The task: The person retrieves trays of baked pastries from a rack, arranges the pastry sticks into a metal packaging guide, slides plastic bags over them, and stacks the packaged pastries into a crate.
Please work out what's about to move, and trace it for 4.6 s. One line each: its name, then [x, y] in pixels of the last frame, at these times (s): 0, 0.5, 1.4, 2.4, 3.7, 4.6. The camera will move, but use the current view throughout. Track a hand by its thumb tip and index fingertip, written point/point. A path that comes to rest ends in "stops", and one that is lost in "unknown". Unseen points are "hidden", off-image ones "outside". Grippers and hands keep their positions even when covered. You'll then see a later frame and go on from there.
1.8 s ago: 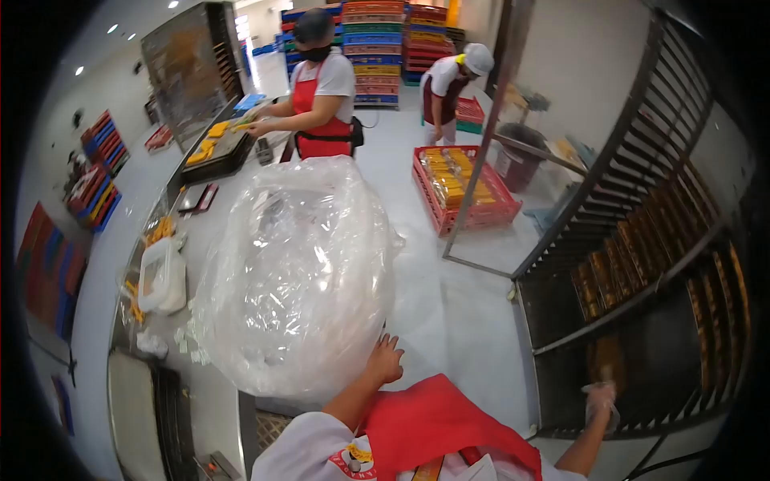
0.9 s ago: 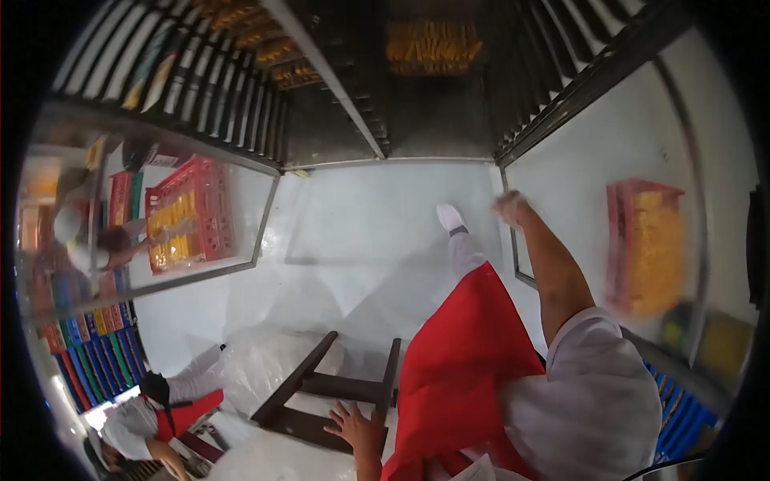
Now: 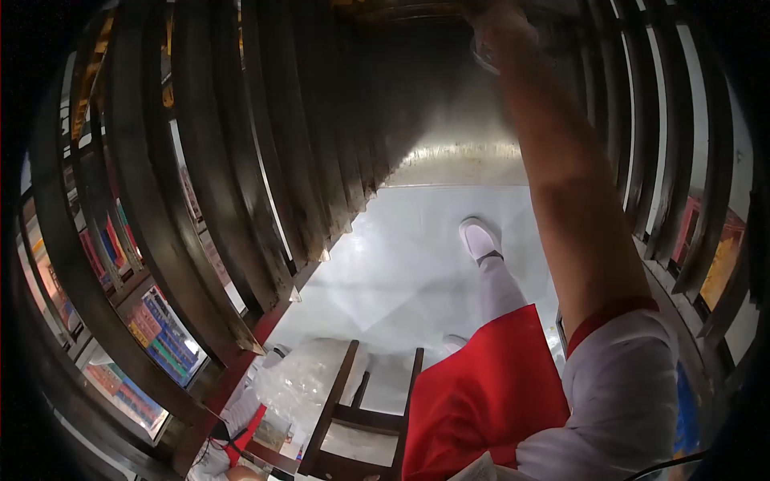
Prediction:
metal baking tray of pastry sticks: [403, 7] [478, 167] [389, 430] outside [518, 472] [518, 472]
metal packaging guide with orange-tipped handle: outside outside outside outside [565, 436] [560, 445]
bunch of yellow pastry sticks: hidden [406, 179] [402, 430] outside [549, 475] [549, 475]
bunch of yellow pastry sticks: hidden [468, 164] [432, 382] outside [533, 479] [533, 479]
bunch of yellow pastry sticks: hidden [521, 171] [454, 392] outside outside outside
bunch of yellow pastry sticks: hidden [392, 108] [348, 428] outside [541, 478] [541, 478]
left hand: [406, 460]/[385, 451] [403, 465]/[383, 450] [463, 480]/[444, 476] [556, 447]/[551, 454] [575, 443]/[576, 452] [572, 443]/[562, 460]
right hand: [478, 23]/[476, 4] [490, 197]/[494, 193] [466, 372]/[459, 362] outside [563, 455]/[557, 454] [576, 449]/[570, 443]

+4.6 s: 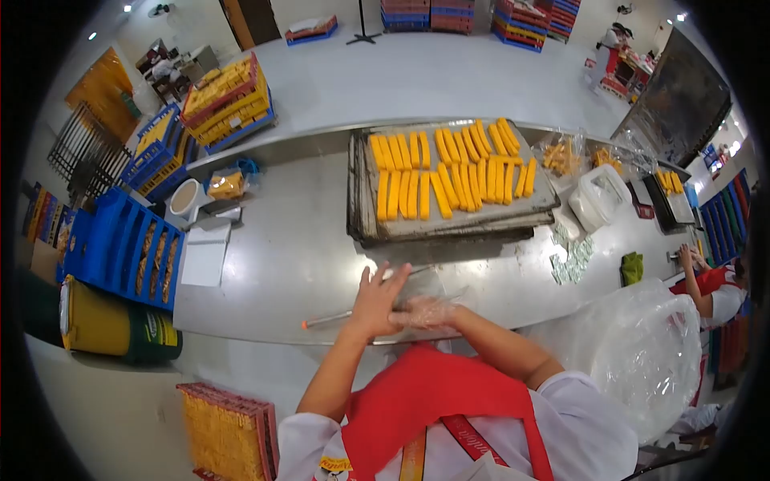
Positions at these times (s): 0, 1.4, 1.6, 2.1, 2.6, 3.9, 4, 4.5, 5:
metal packaging guide with orange-tipped handle: [409, 292] [385, 290] [387, 289] [391, 292] [392, 294] [397, 287] stops
bunch of yellow pastry sticks: [409, 195] [412, 205] [419, 213] [419, 286] [411, 293] [396, 288] [396, 288] [396, 288] hidden
bunch of yellow pastry sticks: [456, 188] [456, 188] [456, 188] [456, 188] [456, 188] [443, 201] [443, 199] [444, 216] [398, 289]
left hand: [399, 320]/[403, 265] [383, 317]/[367, 269] [383, 316]/[367, 269] [378, 317]/[380, 266] [378, 317]/[383, 266] [390, 313]/[386, 261] stops
right hand: [391, 319]/[405, 321] [409, 228]/[429, 198] [418, 235]/[437, 207] [438, 273]/[426, 284] [444, 255]/[443, 283] [461, 228]/[481, 201] [453, 230]/[474, 199] [453, 236]/[468, 212] [415, 301]/[412, 274]

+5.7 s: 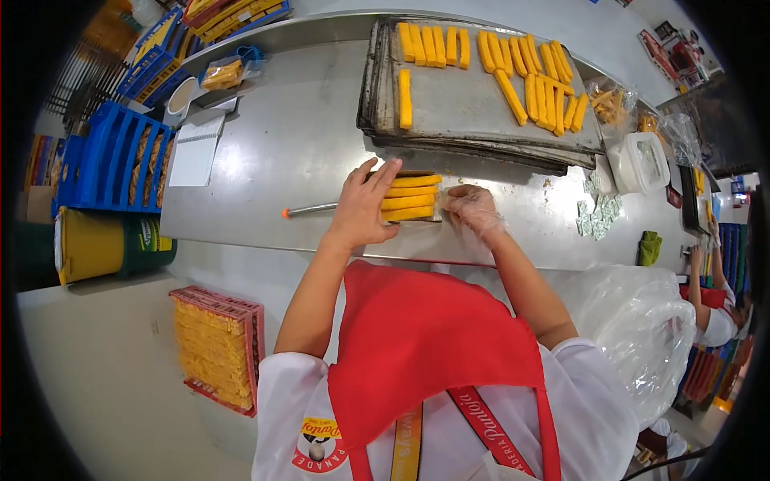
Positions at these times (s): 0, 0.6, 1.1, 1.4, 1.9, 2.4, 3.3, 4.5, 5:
left hand: [394, 225]/[400, 162] [394, 224]/[397, 170] [394, 223]/[393, 176] [395, 222]/[392, 188] [393, 226]/[383, 219] [392, 225]/[387, 216] [394, 225]/[390, 210] [408, 228]/[407, 186] [409, 230]/[409, 185]
right hand: [438, 202]/[446, 197] [425, 210]/[431, 210] [432, 183]/[437, 190] [425, 221]/[436, 216] [420, 203]/[436, 208] [437, 184]/[438, 183] [472, 218]/[474, 209] [446, 206]/[439, 190] [526, 108]/[551, 120]

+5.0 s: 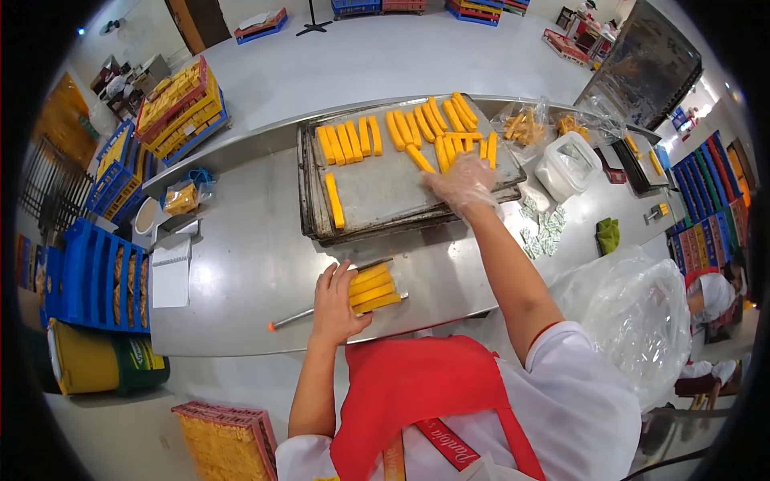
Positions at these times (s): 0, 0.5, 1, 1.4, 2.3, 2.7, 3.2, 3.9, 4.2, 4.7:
bunch of yellow pastry sticks: [451, 153] [434, 176] [429, 184] [437, 190] [367, 284] stops
bunch of yellow pastry sticks: [340, 143] [340, 143] [340, 143] [340, 143] [340, 143] [340, 143] [346, 152] [380, 178] [372, 175] [356, 180]
right hand: [435, 173]/[462, 174] [443, 201]/[470, 174] [431, 215]/[452, 186] [436, 213]/[453, 190] [370, 278]/[375, 249] [346, 159]/[367, 158] [357, 165]/[378, 153] [426, 186]/[424, 164] [387, 189]/[402, 172] [354, 209]/[371, 178]

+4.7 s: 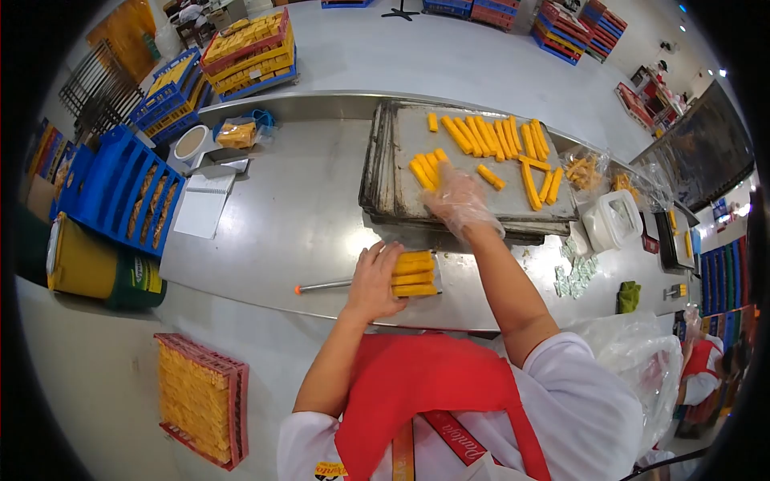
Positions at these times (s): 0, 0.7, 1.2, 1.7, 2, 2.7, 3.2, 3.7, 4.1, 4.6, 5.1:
metal packaging guide with orange-tipped handle: [411, 274] [411, 277] [427, 277] stops
bunch of yellow pastry sticks: [428, 170] [414, 274] [429, 276] stops
short pastry stick fragment: [433, 121] [433, 121] [433, 121] [440, 115] [444, 112] [708, 181] hidden hidden hidden hidden hidden
left hand: [405, 297]/[401, 247] [412, 299]/[402, 239] [422, 300]/[415, 243] [422, 301]/[417, 244] [420, 303]/[419, 246] [443, 290]/[395, 239] [483, 281]/[470, 221] [418, 329]/[418, 280] [363, 349]/[351, 306] [421, 361]/[445, 319] [491, 346]/[527, 309]
right hand: [423, 196]/[445, 172] [417, 290]/[421, 252] [471, 151]/[473, 143] [435, 119]/[432, 119] [446, 119]/[446, 115] [708, 176]/[715, 189] [694, 252]/[693, 256] [572, 258]/[573, 257] [567, 246]/[567, 244] [572, 237]/[572, 238] [588, 241]/[586, 240]

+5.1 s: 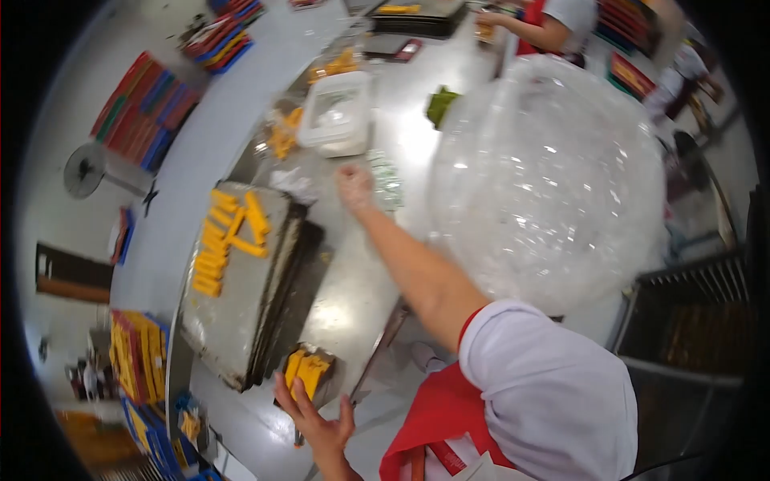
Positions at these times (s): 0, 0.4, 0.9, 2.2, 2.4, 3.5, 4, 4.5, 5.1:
metal packaging guide with orange-tipped handle: [306, 376] [306, 376] [306, 376] [306, 376] [306, 376] [306, 376] [306, 376] [307, 372] [317, 391]
small clear plastic bag: hidden hidden hidden [268, 478] outside outside [253, 473] [243, 453] [236, 444]
left hand: [341, 398]/[296, 377] [547, 230]/[557, 191] [556, 192]/[551, 184] outside outside outside [259, 460]/[256, 456] [255, 436]/[246, 428] [265, 449]/[247, 429]
right hand: [337, 171]/[339, 170] [391, 296]/[377, 298] [452, 310]/[435, 308] [288, 476]/[288, 476] [287, 474]/[284, 478] [242, 476]/[248, 474] [280, 409]/[286, 420] [294, 391]/[294, 401] [328, 395]/[339, 397]

